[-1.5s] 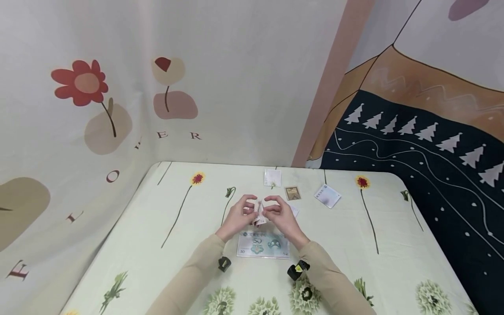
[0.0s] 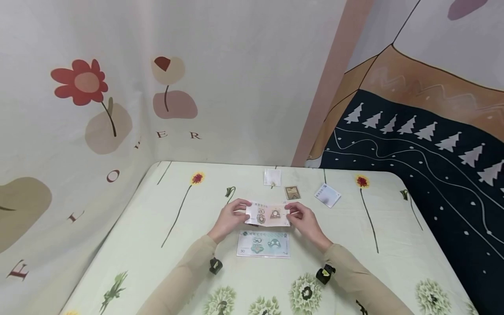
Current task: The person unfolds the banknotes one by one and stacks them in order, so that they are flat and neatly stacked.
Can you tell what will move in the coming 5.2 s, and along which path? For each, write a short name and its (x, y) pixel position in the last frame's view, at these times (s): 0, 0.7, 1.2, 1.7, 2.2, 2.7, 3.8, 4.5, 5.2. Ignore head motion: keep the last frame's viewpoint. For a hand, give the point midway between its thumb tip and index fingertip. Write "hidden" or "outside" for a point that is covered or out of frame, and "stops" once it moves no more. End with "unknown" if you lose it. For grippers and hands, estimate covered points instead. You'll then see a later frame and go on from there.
pinkish-brown 20 banknote: (268, 215) (267, 217) (265, 224) (264, 233) (264, 241) stops
left hand: (243, 211) (241, 214) (239, 222) (237, 233) (236, 239) stops
right hand: (280, 213) (282, 215) (282, 221) (278, 232) (277, 239) stops

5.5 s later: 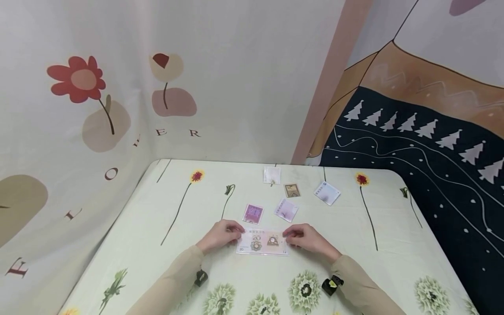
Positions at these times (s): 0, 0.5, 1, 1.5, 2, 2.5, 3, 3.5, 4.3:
pinkish-brown 20 banknote: (263, 242) (247, 240) stops
blue 10 banknote: (327, 193) (327, 193) (327, 193) (327, 193) (324, 194) (324, 195) (323, 197) (322, 198) (319, 203)
left hand: (235, 236) (241, 229) (251, 222) (262, 220) (278, 215) (294, 213) (307, 206) (316, 209) (309, 205)
right hand: (278, 239) (290, 229) (305, 218) (320, 205) (327, 193) (325, 195) (323, 198) (321, 200) (317, 206)

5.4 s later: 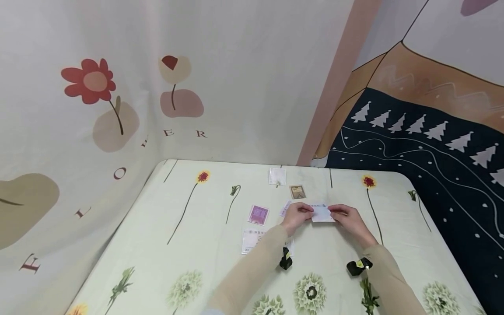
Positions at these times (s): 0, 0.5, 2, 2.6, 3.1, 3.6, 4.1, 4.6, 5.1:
blue 10 banknote: (322, 214) (317, 213) (304, 215) (295, 212) (292, 212) (287, 214) (283, 217) (276, 223) (272, 232)
left hand: (307, 214) (301, 215) (296, 214) (277, 205) (263, 205) (259, 210) (254, 214) (247, 221) (244, 229)
right hand: (324, 211) (322, 209) (303, 213) (306, 210) (307, 211) (301, 212) (297, 214) (291, 220) (286, 229)

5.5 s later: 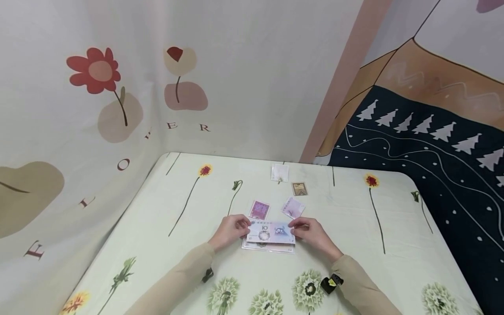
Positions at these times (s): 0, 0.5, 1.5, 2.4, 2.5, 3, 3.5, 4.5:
left hand: (243, 229) (241, 233) (241, 235) (241, 236) (241, 236) (240, 235) (242, 233) (265, 215)
right hand: (284, 230) (283, 233) (281, 237) (282, 240) (282, 240) (282, 240) (286, 235) (295, 209)

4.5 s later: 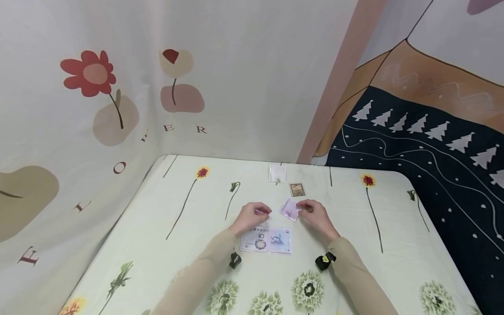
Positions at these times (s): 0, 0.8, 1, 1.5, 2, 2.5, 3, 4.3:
left hand: (263, 215) (277, 212) (276, 213) (279, 212) (280, 211) (279, 208) (277, 205) (285, 208)

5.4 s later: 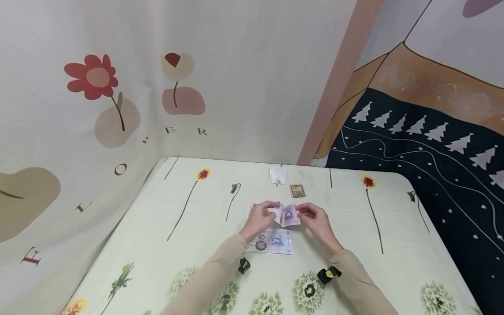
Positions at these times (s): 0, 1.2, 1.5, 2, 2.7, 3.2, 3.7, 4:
light purple 5 banknote: (284, 215) (279, 218) (276, 221) (271, 229) (268, 238) stops
left hand: (270, 211) (253, 215) (249, 218) (244, 226) (241, 234) stops
right hand: (291, 212) (293, 214) (290, 218) (284, 225) (281, 235) (279, 238) stops

